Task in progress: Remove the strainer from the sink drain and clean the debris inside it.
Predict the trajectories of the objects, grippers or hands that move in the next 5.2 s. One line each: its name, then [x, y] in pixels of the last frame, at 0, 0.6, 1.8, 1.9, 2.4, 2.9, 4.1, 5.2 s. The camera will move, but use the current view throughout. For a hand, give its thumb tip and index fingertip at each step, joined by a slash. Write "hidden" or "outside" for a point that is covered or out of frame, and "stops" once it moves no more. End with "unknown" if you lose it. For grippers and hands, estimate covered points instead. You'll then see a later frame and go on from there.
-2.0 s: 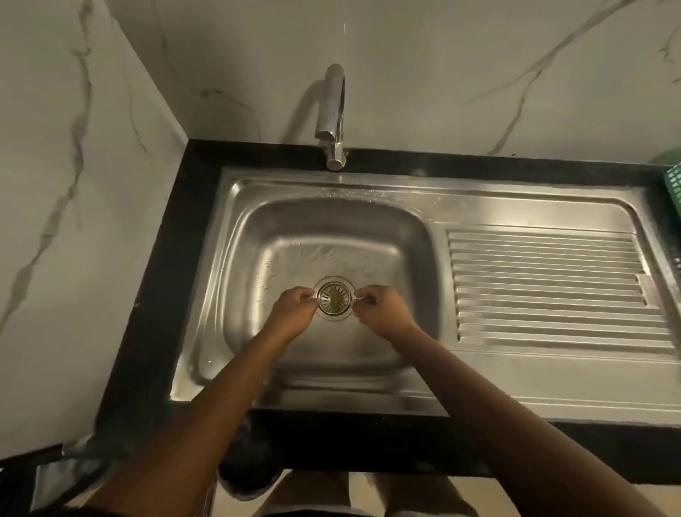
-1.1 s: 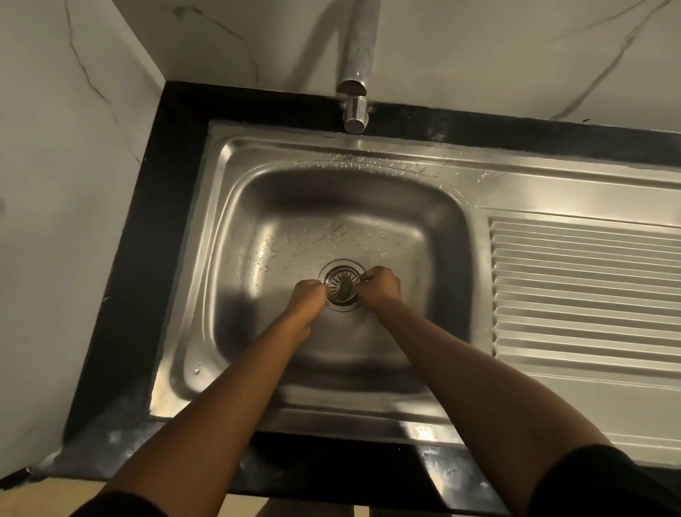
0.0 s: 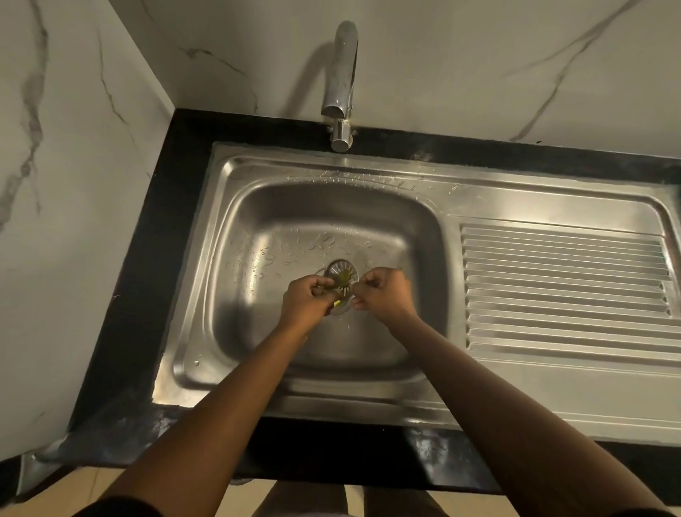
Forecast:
round metal sink strainer: [340, 275] [352, 279] [455, 150] stops
small green leaf scrap: [339, 280] [326, 274] hidden hidden hidden hidden hidden hidden
yellow-green leaf scraps: [336, 303] [336, 303] [336, 303] [336, 303] [336, 303] [331, 297] [298, 288] [285, 289]
dark green leaf scrap: [323, 293] [323, 293] [323, 293] [323, 293] [323, 293] [323, 293] [323, 293] [304, 317]
left hand: [338, 293]/[331, 283] [322, 288]/[319, 290] [354, 281]/[357, 279] [350, 278]/[352, 277] [296, 296]/[298, 289] [311, 300]/[308, 289] [296, 292]/[293, 283] [283, 294]/[277, 286]
right hand: [356, 289]/[358, 291] [369, 290]/[372, 293] [457, 162]/[461, 168] [456, 161]/[455, 171] [347, 282]/[343, 280] [334, 300]/[333, 285] [330, 298]/[323, 284] [314, 316]/[307, 308]

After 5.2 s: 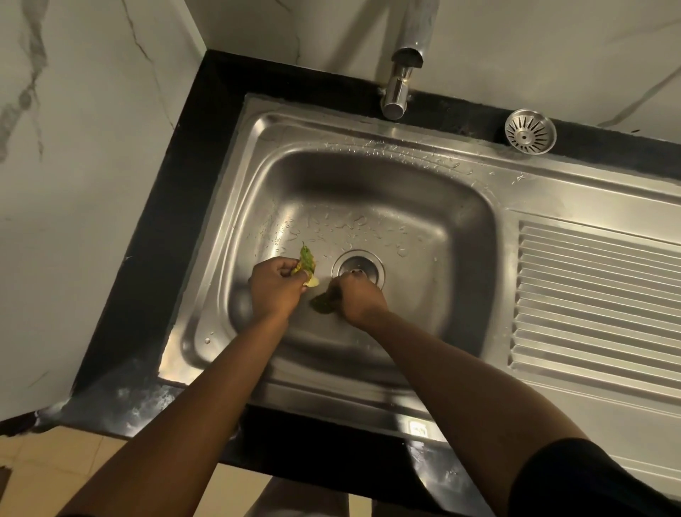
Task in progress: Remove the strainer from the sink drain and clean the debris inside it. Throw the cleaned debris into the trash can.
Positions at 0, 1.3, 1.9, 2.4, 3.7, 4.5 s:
yellow-green leaf scraps: [306, 267] [199, 436] outside [180, 489] hidden hidden
dark green leaf scrap: [325, 301] [228, 445] outside [209, 461] hidden hidden
left hand: [305, 274]/[300, 264] [189, 489]/[174, 492] outside outside outside/[156, 506] [322, 342]/[322, 331]
right hand: [335, 301]/[329, 291] [243, 448]/[238, 432] outside [213, 472]/[218, 459] [201, 508]/[192, 501] [385, 302]/[373, 291]

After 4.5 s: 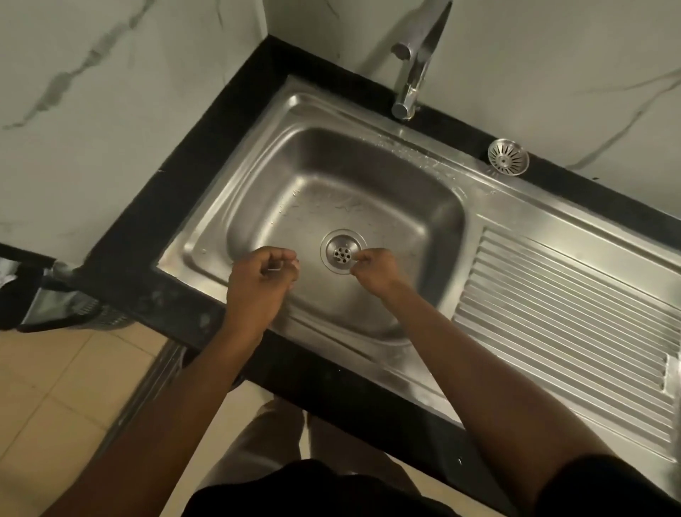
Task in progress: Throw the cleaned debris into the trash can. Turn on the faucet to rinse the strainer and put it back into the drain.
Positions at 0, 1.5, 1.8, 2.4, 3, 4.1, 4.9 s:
left hand: [295, 264]/[297, 256] [273, 234]/[276, 228] [188, 259]/[187, 252] [57, 400]/[63, 391] [101, 315]/[102, 305] [379, 154]/[379, 146] [397, 88]/[401, 93]
right hand: [358, 268]/[351, 258] [308, 228]/[305, 229] [221, 253]/[218, 246] [135, 373]/[126, 367] [149, 312]/[137, 305] [449, 198]/[447, 193] [501, 165]/[501, 174]

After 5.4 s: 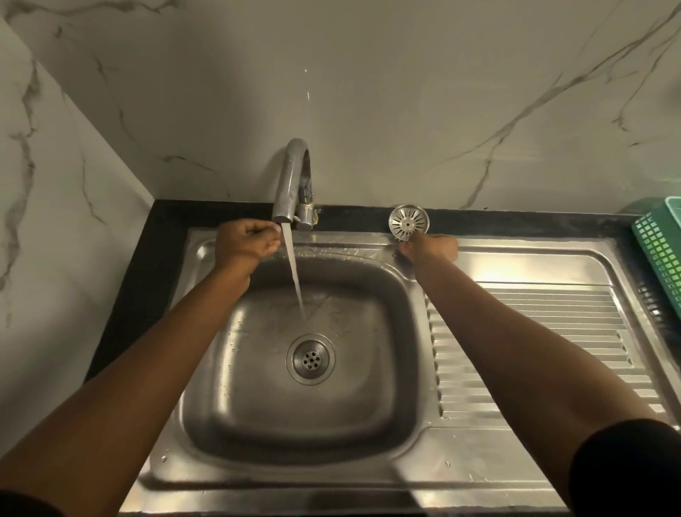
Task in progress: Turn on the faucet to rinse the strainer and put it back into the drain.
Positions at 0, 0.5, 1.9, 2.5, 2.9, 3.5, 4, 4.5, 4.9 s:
round metal sink strainer: [409, 222] [314, 277] [298, 268] [302, 284] [300, 273] [292, 275] [297, 268] [284, 262] [289, 273]
left hand: [278, 231]/[277, 229] [273, 268]/[276, 266] [288, 277]/[285, 274] [277, 276]/[281, 272] [264, 274]/[271, 272] [277, 267]/[283, 265] [282, 276]/[287, 269] [260, 270]/[266, 268] [280, 268]/[282, 272]
right hand: [408, 237]/[418, 241] [330, 283]/[330, 291] [311, 255]/[312, 265] [328, 290]/[320, 286] [324, 271]/[317, 269] [318, 282]/[306, 268] [307, 270]/[311, 251] [293, 269]/[295, 265] [311, 291]/[296, 287]

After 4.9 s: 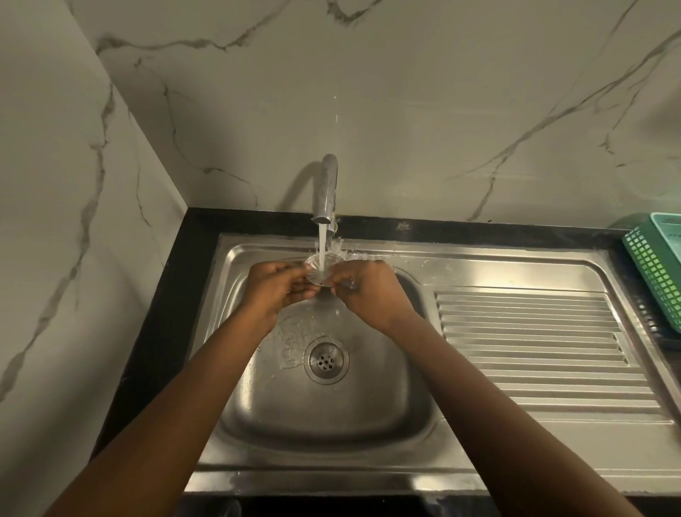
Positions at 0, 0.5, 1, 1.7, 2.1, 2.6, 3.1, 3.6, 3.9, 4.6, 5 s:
round metal sink strainer: [322, 269] [330, 270] [306, 283] [334, 340] [325, 358] stops
left hand: [310, 267]/[311, 271] [314, 283]/[319, 274] [285, 289]/[285, 282] [312, 339]/[312, 338] [306, 362]/[309, 356] [304, 359]/[307, 358] [300, 348]/[303, 347] [300, 247]/[298, 242] [318, 231]/[323, 222] [321, 295]/[330, 293] [399, 320]/[403, 324]
right hand: [339, 287]/[326, 283] [348, 272]/[341, 260] [330, 286]/[328, 286] [359, 342]/[354, 341] [345, 360]/[343, 356] [346, 356]/[341, 353] [343, 353]/[339, 352] [334, 304]/[325, 298] [332, 293]/[322, 289] [353, 304]/[347, 293] [430, 343]/[423, 331]

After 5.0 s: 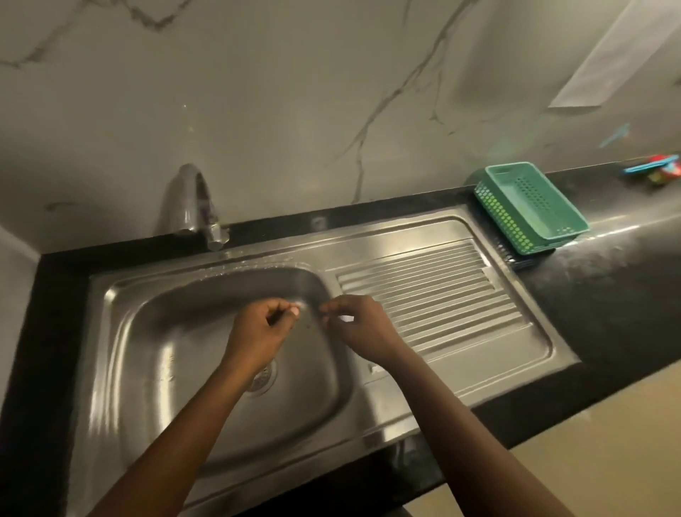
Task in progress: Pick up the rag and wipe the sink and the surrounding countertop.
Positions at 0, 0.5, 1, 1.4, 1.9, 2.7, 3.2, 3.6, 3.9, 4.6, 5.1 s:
green rag: hidden [537, 212] [537, 212] [522, 214] [527, 206] [524, 283] [481, 328] [540, 310] [509, 288] [548, 341] [503, 297]
left hand: [295, 309]/[300, 312] [455, 267]/[459, 262] [525, 260]/[524, 253] [508, 269]/[507, 262] [500, 264]/[502, 258] [501, 266]/[502, 277] [490, 314]/[492, 314] [492, 305]/[501, 300] [473, 300]/[480, 296] [465, 299]/[469, 296] [461, 290]/[466, 288]
right hand: [328, 322]/[322, 313] [490, 259]/[485, 254] [553, 223]/[552, 213] [521, 235]/[536, 224] [532, 211]/[540, 208] [534, 281]/[529, 264] [498, 303]/[484, 296] [540, 295]/[529, 290] [507, 302]/[498, 271] [543, 360]/[535, 330] [494, 288]/[487, 268]

